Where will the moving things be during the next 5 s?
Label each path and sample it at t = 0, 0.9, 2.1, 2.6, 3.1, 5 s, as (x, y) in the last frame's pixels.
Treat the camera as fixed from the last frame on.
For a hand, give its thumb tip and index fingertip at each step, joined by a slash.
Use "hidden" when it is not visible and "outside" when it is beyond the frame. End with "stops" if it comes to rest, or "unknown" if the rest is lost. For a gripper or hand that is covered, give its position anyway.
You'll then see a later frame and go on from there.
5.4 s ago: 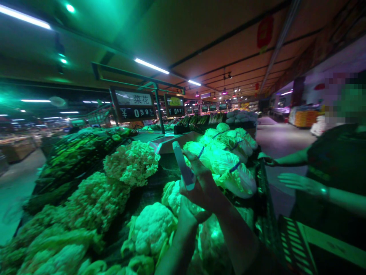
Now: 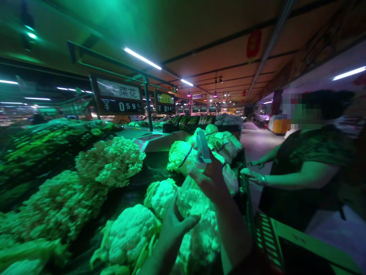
clear plastic spray bottle: (199, 197) (186, 204) (186, 205) (185, 203) (184, 206) (185, 207)
left hand: (200, 212)/(187, 187) (203, 218)/(190, 195) (207, 216)/(195, 182) (210, 226)/(198, 182) (209, 223)/(198, 185) (187, 197)/(185, 190)
right hand: (188, 165)/(191, 147) (172, 176)/(175, 148) unknown

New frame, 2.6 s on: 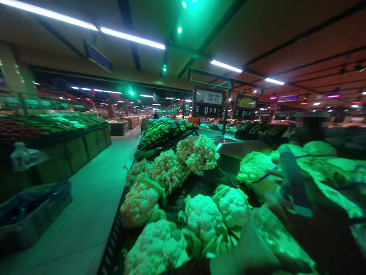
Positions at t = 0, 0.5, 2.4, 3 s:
left hand: outside/(310, 218) outside/(313, 223) (279, 225)/(273, 214) (307, 253)/(288, 224)

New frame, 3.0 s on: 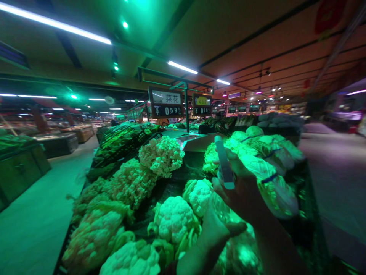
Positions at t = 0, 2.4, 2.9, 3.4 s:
clear plastic spray bottle: (230, 210) (228, 204) (233, 203) (235, 202)
right hand: (216, 176)/(216, 151) (219, 173)/(220, 151) (223, 172)/(222, 168) (230, 169)/(231, 157)

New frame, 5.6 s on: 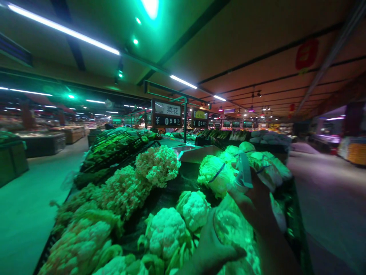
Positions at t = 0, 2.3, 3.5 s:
clear plastic spray bottle: (236, 219) (228, 220) (230, 223)
left hand: (247, 257)/(227, 212) (258, 261)/(241, 209) (253, 265)/(230, 207)
right hand: (229, 183)/(232, 166) (215, 191)/(219, 173) (217, 190)/(223, 166)

